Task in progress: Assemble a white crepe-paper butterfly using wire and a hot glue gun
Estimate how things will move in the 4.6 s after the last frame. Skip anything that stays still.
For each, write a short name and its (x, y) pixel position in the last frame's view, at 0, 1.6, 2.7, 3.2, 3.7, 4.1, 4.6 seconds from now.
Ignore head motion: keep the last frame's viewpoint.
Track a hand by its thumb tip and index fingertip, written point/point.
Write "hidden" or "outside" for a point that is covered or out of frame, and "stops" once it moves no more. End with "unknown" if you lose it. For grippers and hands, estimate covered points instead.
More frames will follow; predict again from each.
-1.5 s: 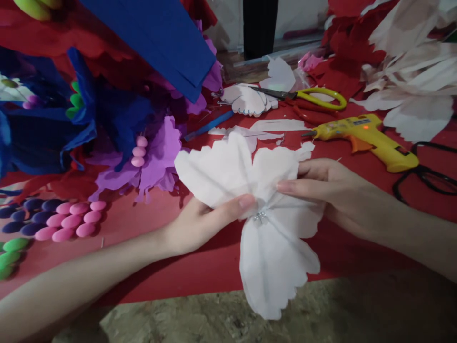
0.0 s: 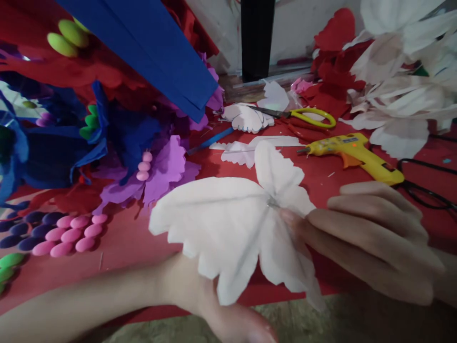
white crepe-paper butterfly: hidden (281, 199) (275, 202) (281, 195) (286, 189) stops

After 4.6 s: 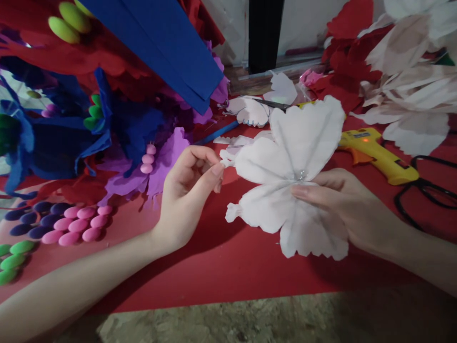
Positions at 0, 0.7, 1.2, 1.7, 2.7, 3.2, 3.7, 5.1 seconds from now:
white crepe-paper butterfly: (293, 180) (292, 183) (291, 186) (303, 170) (306, 167) stops
left hand: (222, 165)/(217, 171) (226, 159)/(224, 178) (219, 164)/(216, 193) (251, 193)/(247, 203) (232, 181)/(241, 202) (237, 188)/(241, 192) (223, 174)/(234, 185) (221, 170)/(233, 197)
right hand: (286, 197)/(302, 220) (283, 199)/(297, 220) (283, 200)/(299, 225) (293, 186)/(307, 210) (297, 180)/(307, 198) (294, 179)/(304, 193) (294, 180)/(303, 196) (293, 183)/(308, 200)

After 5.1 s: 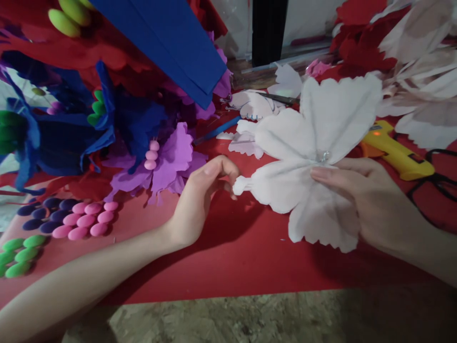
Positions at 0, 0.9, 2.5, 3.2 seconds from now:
white crepe-paper butterfly: (316, 162) (297, 175) (281, 210) (278, 206)
left hand: (225, 164)/(238, 192) (241, 173)/(272, 183) unknown
right hand: (300, 177)/(315, 195) (288, 191)/(281, 217) (280, 230)/(292, 245) (280, 213)/(316, 234)

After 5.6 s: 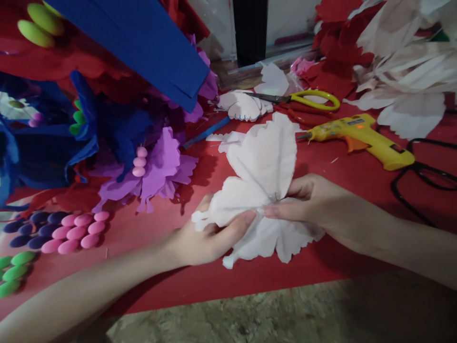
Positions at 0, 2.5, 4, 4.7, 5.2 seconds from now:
white crepe-paper butterfly: (263, 198) (274, 193) (269, 247) (256, 214) (259, 233)
right hand: (259, 230)/(257, 218) (301, 179)/(288, 170) (276, 238)/(255, 223) (272, 224)/(254, 210) (267, 242)/(251, 226)

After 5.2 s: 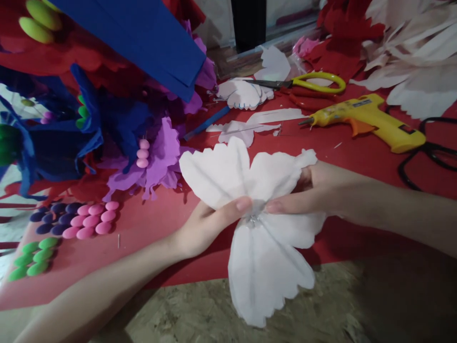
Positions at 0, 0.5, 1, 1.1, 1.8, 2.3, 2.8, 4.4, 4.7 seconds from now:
left hand: (258, 197)/(266, 204) (270, 210)/(275, 190) (265, 198)/(272, 185) (265, 199)/(267, 185) (254, 199)/(265, 184) (261, 209)/(265, 214) (257, 206)/(258, 219) (256, 209)/(261, 212) (251, 201)/(258, 196)
right hand: (263, 223)/(248, 210) (260, 225)/(250, 212) (260, 217)/(259, 219) (256, 217)/(265, 221) (267, 202)/(259, 205) (265, 208)/(266, 207) (259, 206)/(256, 202) (252, 211)/(277, 220) unknown

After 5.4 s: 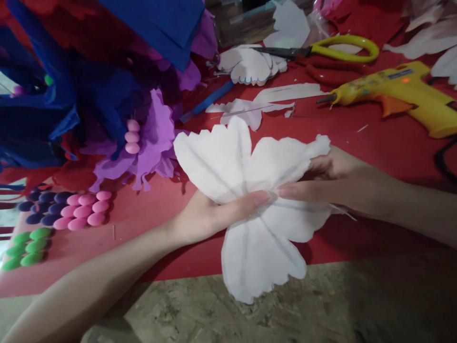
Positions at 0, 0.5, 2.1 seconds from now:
left hand: (276, 197)/(281, 174) (282, 198)/(277, 176) (264, 192)/(266, 201)
right hand: (274, 202)/(261, 201) (271, 197)/(260, 207) (269, 192)/(291, 203)

